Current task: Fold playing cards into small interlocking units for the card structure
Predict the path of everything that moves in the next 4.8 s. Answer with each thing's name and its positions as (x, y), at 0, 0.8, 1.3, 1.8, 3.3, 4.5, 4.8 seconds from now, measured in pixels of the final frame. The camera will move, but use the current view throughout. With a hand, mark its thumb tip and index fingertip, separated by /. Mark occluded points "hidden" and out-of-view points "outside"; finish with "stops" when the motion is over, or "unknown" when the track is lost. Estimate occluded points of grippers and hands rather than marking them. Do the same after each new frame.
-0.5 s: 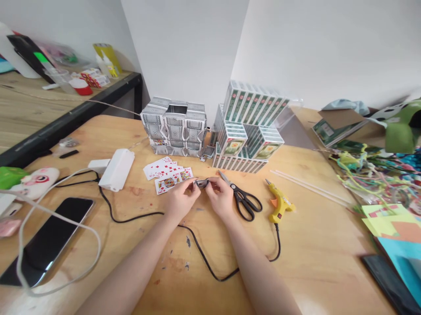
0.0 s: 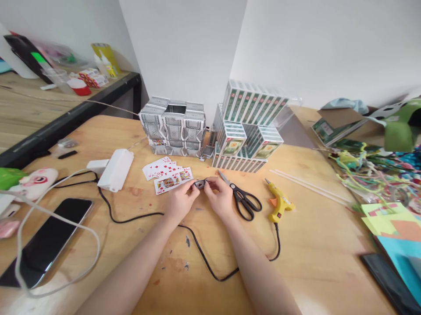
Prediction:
left hand: (194, 187)/(197, 182) (195, 185)/(196, 173) (196, 184)/(200, 177) (194, 182)/(196, 179) (196, 186)/(196, 187) (197, 187)/(199, 182) (196, 189)/(200, 183)

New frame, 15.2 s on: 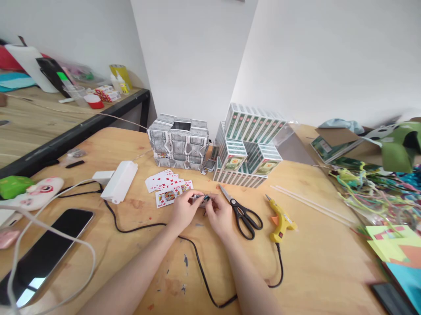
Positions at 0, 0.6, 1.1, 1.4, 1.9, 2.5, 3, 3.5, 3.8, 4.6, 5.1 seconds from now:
right hand: (209, 201)/(205, 198) (210, 199)/(207, 197) (212, 194)/(213, 198) (209, 195)/(208, 199) (213, 193)/(209, 198) (213, 199)/(211, 197) (216, 196)/(213, 198) (215, 196)/(211, 193) (211, 198)/(209, 189) (210, 195)/(207, 194) (209, 197)/(203, 197)

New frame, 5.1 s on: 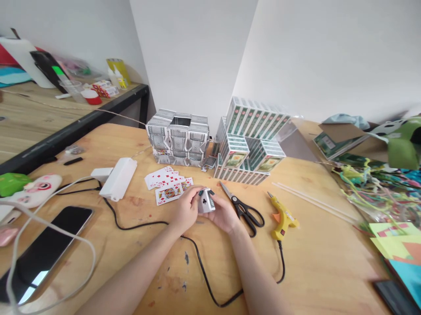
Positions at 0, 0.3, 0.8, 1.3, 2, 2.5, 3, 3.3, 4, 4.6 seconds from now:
folded playing card unit: (206, 201) (206, 199) (211, 189) (214, 195) (210, 195) stops
left hand: (198, 194)/(206, 190) (195, 193)/(201, 189) (195, 190)/(194, 184) (209, 206)/(209, 206) (208, 205)/(209, 187) (206, 206)/(206, 189) (206, 205)/(207, 188) (205, 206)/(207, 190) (206, 206)/(207, 187) (211, 206)/(210, 186)
right hand: (210, 195)/(204, 195) (211, 192)/(202, 192) (224, 185)/(215, 188) (219, 188)/(214, 188) (217, 189)/(215, 187) (214, 190)/(214, 186) (212, 191)/(214, 186) (210, 192)/(212, 186) (210, 194)/(206, 189) (211, 193)/(210, 186)

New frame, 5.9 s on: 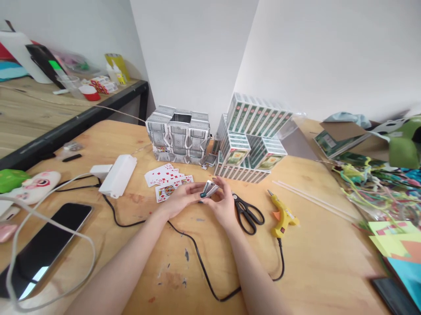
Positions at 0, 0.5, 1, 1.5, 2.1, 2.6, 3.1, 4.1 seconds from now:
folded playing card unit: (209, 189) (211, 191) (210, 190) (209, 189) (208, 189) (207, 189) (204, 188) (203, 197)
left hand: (205, 195)/(210, 185) (209, 201)/(210, 182) (206, 200)/(210, 181) (204, 198)/(208, 181) (202, 198)/(207, 180) (202, 197)/(208, 181) (200, 197)/(206, 180) (202, 185)/(198, 194)
right hand: (203, 200)/(216, 178) (214, 197)/(217, 180) (212, 199)/(215, 179) (216, 190)/(215, 179) (214, 189)/(212, 192) (216, 188)/(213, 193) (209, 195)/(207, 187) (207, 195)/(202, 200)

